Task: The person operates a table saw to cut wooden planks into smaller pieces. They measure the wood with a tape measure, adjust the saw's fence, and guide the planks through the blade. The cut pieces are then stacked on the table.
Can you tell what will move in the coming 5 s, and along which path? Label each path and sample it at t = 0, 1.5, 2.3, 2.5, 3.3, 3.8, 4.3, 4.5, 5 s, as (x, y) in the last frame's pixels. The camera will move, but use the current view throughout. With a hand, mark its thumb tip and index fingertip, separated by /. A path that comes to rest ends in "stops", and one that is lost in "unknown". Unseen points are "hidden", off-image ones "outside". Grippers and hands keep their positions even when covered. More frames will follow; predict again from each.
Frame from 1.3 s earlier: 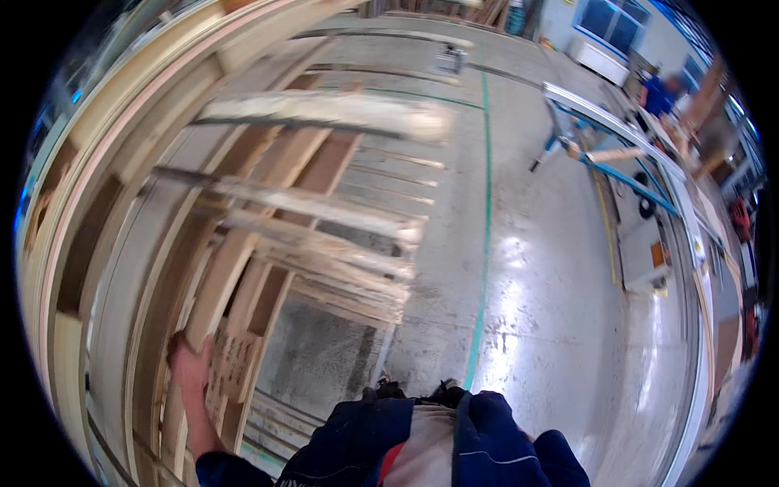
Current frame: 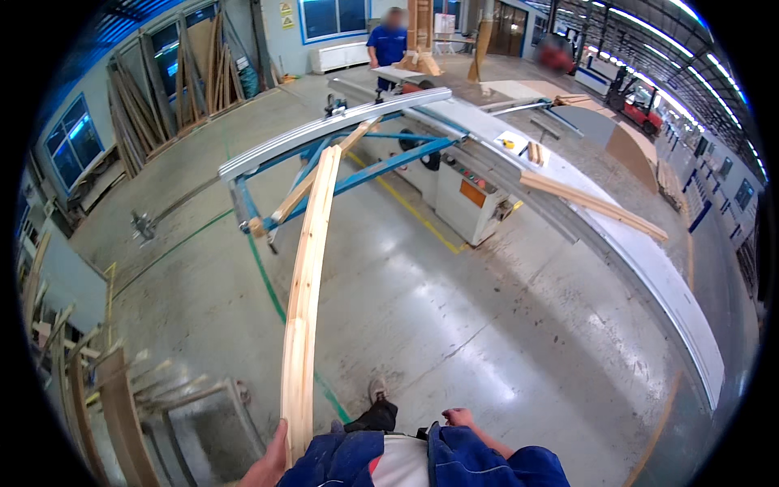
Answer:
long pale wooden planks: (308, 274) (448, 119) (432, 135) (428, 141) (428, 122) stops
short pale wooden blocks: hidden (487, 92) (487, 92) (487, 92) (487, 92) (487, 92) (494, 94) (506, 96) (488, 123)
left hand: (283, 414)/(309, 423) (407, 149)/(405, 159) (384, 156)/(377, 148) (371, 164)/(364, 155) (480, 104)/(477, 99) (493, 103)/(489, 95) (494, 94)/(494, 94) (500, 92)/(502, 94) (481, 127)/(480, 123)
right hand: (444, 414)/(444, 417) (415, 137)/(411, 146) (454, 138)/(450, 144) (473, 139)/(470, 142) (518, 142)/(521, 151) (514, 142)/(519, 145) (513, 141)/(518, 146) (513, 139)/(517, 146) (525, 131)/(530, 132)

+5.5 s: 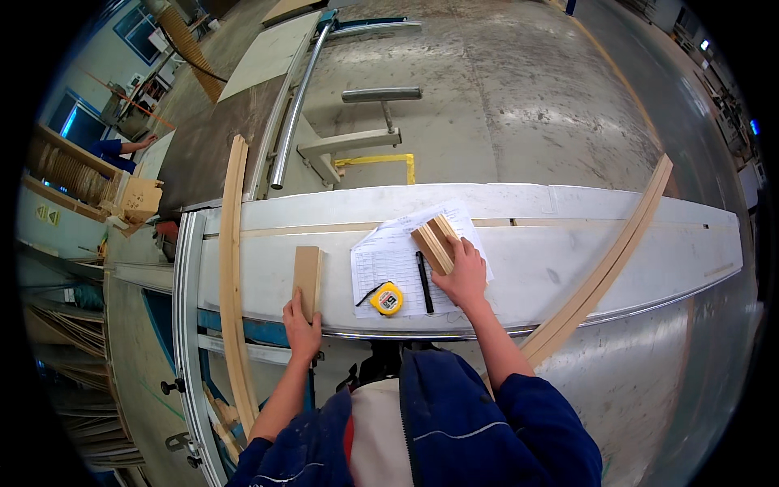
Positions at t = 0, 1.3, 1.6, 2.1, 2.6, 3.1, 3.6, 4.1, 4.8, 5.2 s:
striped stack of brown plywood blocks: (441, 246) (494, 246) (494, 246) (494, 246) (494, 246) (494, 246) (494, 246) (494, 246) (494, 246) hidden
left hand: (318, 316)/(298, 289) (305, 385)/(271, 380) (322, 403)/(279, 397) (319, 405)/(275, 397) (318, 404)/(273, 395) (319, 404)/(274, 394) (320, 403)/(275, 394) (326, 398)/(283, 391) (229, 421)/(224, 413) (188, 453)/(185, 453)
right hand: (438, 274)/(455, 238) (371, 354)/(363, 345) (374, 374)/(373, 370) (370, 371)/(368, 367) (365, 333)/(354, 323) (364, 328)/(356, 315) (377, 314)/(366, 304) (395, 308)/(382, 297) (262, 414)/(259, 411) (229, 417)/(230, 413)

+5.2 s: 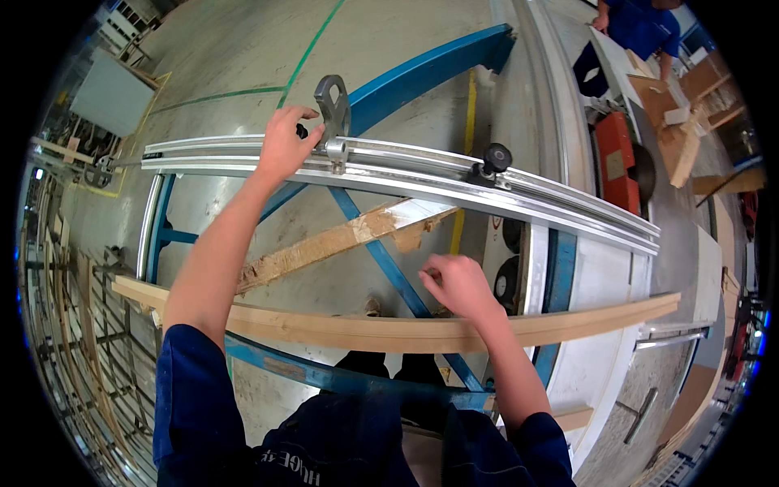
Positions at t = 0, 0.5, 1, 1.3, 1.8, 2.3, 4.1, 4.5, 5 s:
metal flip stop with black knob: (329, 136) (331, 142) (325, 142) (387, 151) (395, 160) (395, 160) (395, 154) stops
left hand: (316, 123)/(312, 113) (313, 125)/(312, 117) (295, 164)/(295, 148) (343, 167)/(342, 146) (349, 173)/(349, 150) (349, 173)/(349, 151) (350, 158)/(360, 130) (356, 163)/(365, 128) (363, 162)/(365, 126)
right hand: (427, 276)/(430, 274) (357, 231)/(365, 231) (386, 198)/(392, 204) (418, 184)/(435, 172) (404, 187)/(424, 168) stops

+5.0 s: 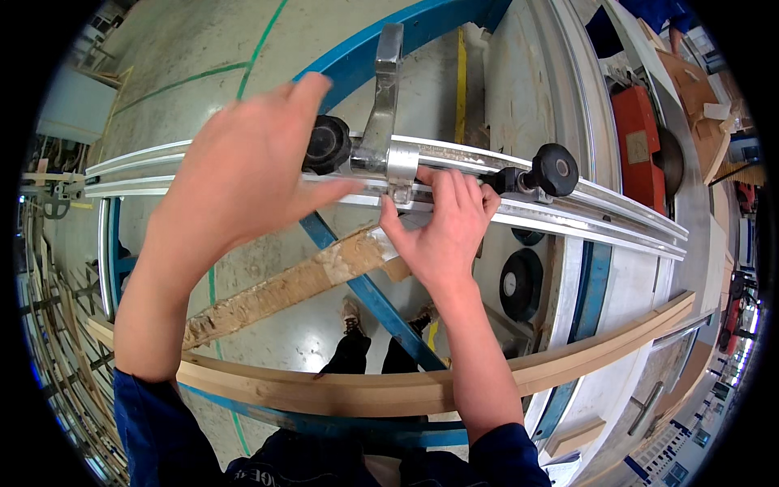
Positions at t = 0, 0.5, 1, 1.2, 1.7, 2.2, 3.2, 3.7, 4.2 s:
left hand: (318, 177)/(317, 115) (325, 172)/(333, 120) (358, 138)/(338, 125) (349, 150)/(340, 127) (359, 134)/(337, 122) (359, 131)/(335, 119) (341, 166)/(348, 108) (366, 142)/(342, 121) (357, 149)/(345, 129)

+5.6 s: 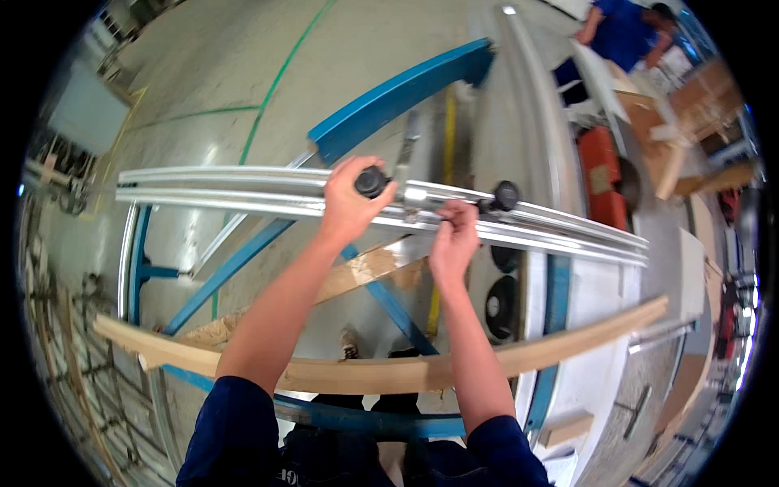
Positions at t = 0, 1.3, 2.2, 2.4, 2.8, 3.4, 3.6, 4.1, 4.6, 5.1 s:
long pale wooden planks: (371, 375) (504, 333) (472, 351) (489, 345) (533, 336) (572, 274) (577, 269) (578, 272) (579, 264) (583, 263)
short pale wooden blocks: (566, 429) (569, 421) (575, 413) (576, 413) (577, 412) (575, 414) (575, 414) (582, 425) stops
left hand: (386, 184)/(375, 164) (314, 378)/(318, 345) (489, 375)/(498, 351) (524, 386)/(547, 355) (327, 370)/(317, 331) (520, 291)/(517, 260) (528, 287)/(532, 261) (393, 263)/(366, 247) (424, 257)/(394, 235) (418, 250)/(402, 237)
right hand: (446, 224)/(446, 207) (546, 414)/(570, 416) (551, 415)/(578, 408) (554, 413)/(580, 407) (549, 416)/(577, 407) (553, 420)/(578, 408) (555, 420)/(581, 408) (525, 317)/(556, 277) (522, 275)/(531, 221) (527, 274)/(532, 224)

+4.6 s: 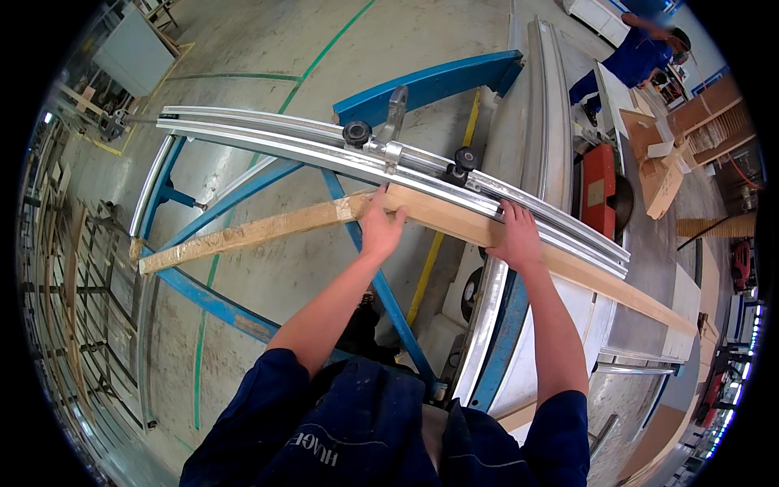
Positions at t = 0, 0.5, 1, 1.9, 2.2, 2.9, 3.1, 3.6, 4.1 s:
long pale wooden planks: (557, 261) (563, 263) (570, 270) (569, 261) stops
short pale wooden blocks: (521, 416) (521, 416) (521, 416) (521, 416) (528, 404) (443, 337) (405, 305) (384, 271) (374, 254)
metal flip stop with black knob: (382, 140) (382, 140) (382, 140) (393, 136) (385, 122) (378, 155) stops
left hand: (404, 209)/(383, 187) (400, 204)/(390, 192) (389, 197)/(388, 194) (387, 124)/(358, 105) (395, 102)/(379, 94) (406, 293)/(399, 272) (403, 324)/(396, 293) (384, 278)/(368, 244) (376, 266)/(362, 232)
right hand: (493, 249)/(507, 200) (498, 250)/(507, 202) (530, 260)/(542, 219) (523, 355)/(561, 346) (508, 396)/(537, 406) (433, 330)/(457, 304) (404, 292)/(414, 275) (393, 256)/(389, 250) (424, 220)/(415, 222)

